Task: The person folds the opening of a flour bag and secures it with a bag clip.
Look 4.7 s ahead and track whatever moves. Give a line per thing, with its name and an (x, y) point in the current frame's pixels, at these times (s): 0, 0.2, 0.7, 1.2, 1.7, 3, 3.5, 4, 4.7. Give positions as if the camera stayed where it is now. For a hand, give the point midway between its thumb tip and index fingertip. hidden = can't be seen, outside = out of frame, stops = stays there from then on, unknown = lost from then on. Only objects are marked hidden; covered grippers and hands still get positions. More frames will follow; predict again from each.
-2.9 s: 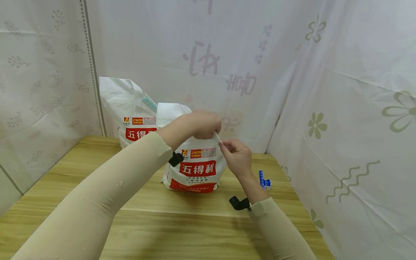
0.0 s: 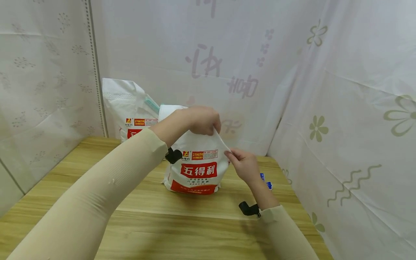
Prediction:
right hand: (232, 153) (232, 152) (232, 159) (234, 160) (235, 161) (235, 161) (234, 157) (234, 157) (230, 154)

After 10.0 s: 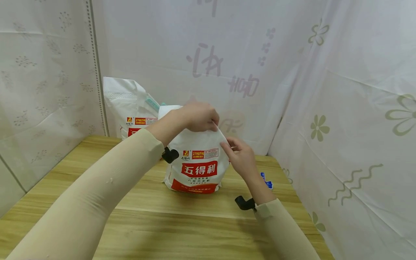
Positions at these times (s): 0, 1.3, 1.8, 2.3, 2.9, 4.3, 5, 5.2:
right hand: (229, 142) (227, 137) (228, 140) (230, 145) (234, 152) (234, 153) (235, 153) (250, 151)

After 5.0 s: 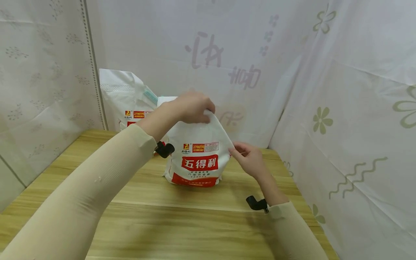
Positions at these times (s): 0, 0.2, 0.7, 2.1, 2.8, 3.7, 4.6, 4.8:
blue bag clip: (268, 180) (268, 180) (268, 180) (264, 180) (263, 168) (263, 144) (256, 136) (252, 133)
right hand: (237, 147) (252, 146) (278, 162) (278, 176) (278, 165) (281, 141) (277, 132) (273, 129)

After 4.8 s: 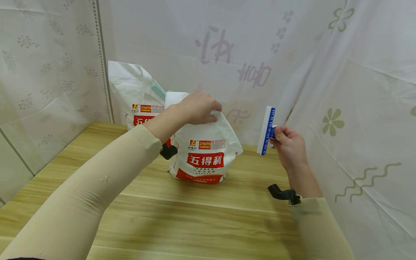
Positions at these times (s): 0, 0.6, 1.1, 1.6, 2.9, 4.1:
blue bag clip: (268, 131) (252, 125) (238, 127) (233, 129) (227, 131) (230, 131)
left hand: (225, 116) (225, 117) (225, 116) (221, 113) (221, 109) (179, 91)
right hand: (282, 129) (266, 121) (254, 122) (247, 125) (241, 126) (252, 141)

